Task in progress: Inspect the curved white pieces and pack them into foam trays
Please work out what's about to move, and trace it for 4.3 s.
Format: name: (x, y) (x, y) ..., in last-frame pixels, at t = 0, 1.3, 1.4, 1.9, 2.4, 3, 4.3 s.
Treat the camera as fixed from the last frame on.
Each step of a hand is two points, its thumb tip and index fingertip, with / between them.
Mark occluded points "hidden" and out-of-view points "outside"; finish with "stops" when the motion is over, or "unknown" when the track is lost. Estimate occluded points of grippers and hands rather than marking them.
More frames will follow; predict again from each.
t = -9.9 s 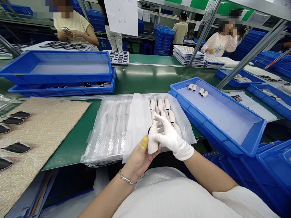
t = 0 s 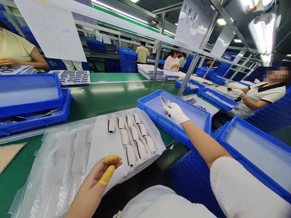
curved white piece with black underside: (165, 107) (135, 158) (136, 163) (132, 174) (127, 168) (127, 166) (127, 161)
curved white piece with black underside: (163, 101) (120, 162) (123, 163) (130, 161) hidden hidden hidden
left hand: (112, 162)/(115, 156) (116, 166)/(128, 165) (120, 165)/(130, 168) (129, 169)/(135, 178) (132, 166)/(131, 175) (122, 162)/(132, 168) (121, 163)/(128, 162)
right hand: (163, 110)/(165, 114) (134, 149)/(136, 149) (133, 152)/(136, 151) (131, 162)/(132, 162) (128, 175)/(124, 151) (124, 193)/(119, 157) (125, 171)/(125, 140)

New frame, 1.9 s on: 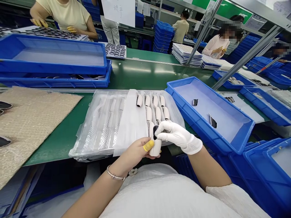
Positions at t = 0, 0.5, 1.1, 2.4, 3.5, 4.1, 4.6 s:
curved white piece with black underside: (156, 145) (153, 139) (154, 137) (153, 133) (153, 135) (155, 138) (152, 137)
left hand: (156, 140)/(156, 150) (158, 139)/(153, 146) (150, 132)/(157, 141) (148, 133)/(153, 134) (155, 138)/(148, 139) (151, 136)/(162, 142) (146, 134)/(155, 135)
right hand: (157, 135)/(157, 136) (154, 145)/(153, 124) (148, 156)/(150, 127) (151, 141)/(154, 115) (154, 126)/(156, 125) (161, 121)/(159, 127) (148, 145)/(153, 116)

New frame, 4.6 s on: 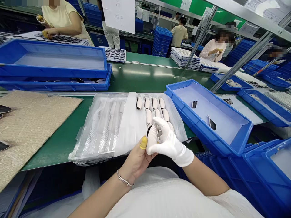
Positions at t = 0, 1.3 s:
right hand: (148, 147)/(153, 119) (151, 136)/(149, 129)

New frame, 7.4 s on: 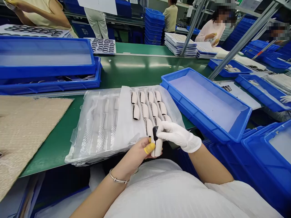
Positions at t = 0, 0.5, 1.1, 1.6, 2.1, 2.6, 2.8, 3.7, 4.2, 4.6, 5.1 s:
curved white piece with black underside: (157, 143) (156, 145) (152, 142) (150, 140) (151, 141) (152, 139) (151, 138) (155, 141) (154, 141) (154, 141) (155, 138)
curved white piece with black underside: (152, 145) (151, 144) hidden hidden hidden (147, 130) (147, 130) hidden hidden hidden hidden
left hand: (157, 143)/(158, 146) (158, 144)/(157, 150) (156, 138)/(154, 141) (148, 138)/(155, 141) (146, 138)/(152, 137) (148, 139)/(152, 138) (149, 139)/(151, 138) (154, 141)/(152, 141) (155, 141)/(148, 142) (155, 142)/(147, 142) (150, 137)/(158, 143)
right hand: (157, 134)/(160, 137) (156, 137)/(157, 138) (148, 160)/(146, 131) (148, 163)/(147, 129) (148, 143)/(147, 125) (159, 119)/(157, 119) (159, 119)/(157, 120) (157, 122)/(157, 127) (154, 128)/(156, 128) (154, 128)/(158, 130) (159, 120)/(157, 126)

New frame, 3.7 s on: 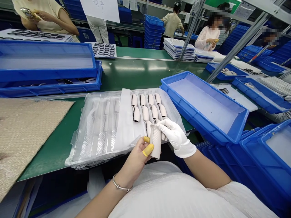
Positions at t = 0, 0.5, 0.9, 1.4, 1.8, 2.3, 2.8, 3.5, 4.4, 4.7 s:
curved white piece with black underside: (156, 142) (155, 142) (154, 142) (156, 140) (150, 141) (148, 138) (152, 143) (151, 143) (142, 128) (140, 133)
left hand: (155, 142)/(152, 143) (156, 143)/(149, 144) (156, 144)/(147, 144) (151, 139)/(159, 144) (145, 139)/(157, 144) (143, 135)/(152, 137) (146, 138)/(155, 141) (147, 136)/(156, 143) (139, 151)/(136, 153) (137, 151)/(134, 155)
right hand: (158, 124)/(157, 129) (154, 129)/(157, 130) (155, 129)/(159, 132) (160, 122)/(157, 128) (157, 125)/(154, 127) (149, 147)/(151, 117) (150, 135)/(151, 124) (153, 131)/(152, 127) (137, 118)/(146, 119) (134, 127)/(140, 125)

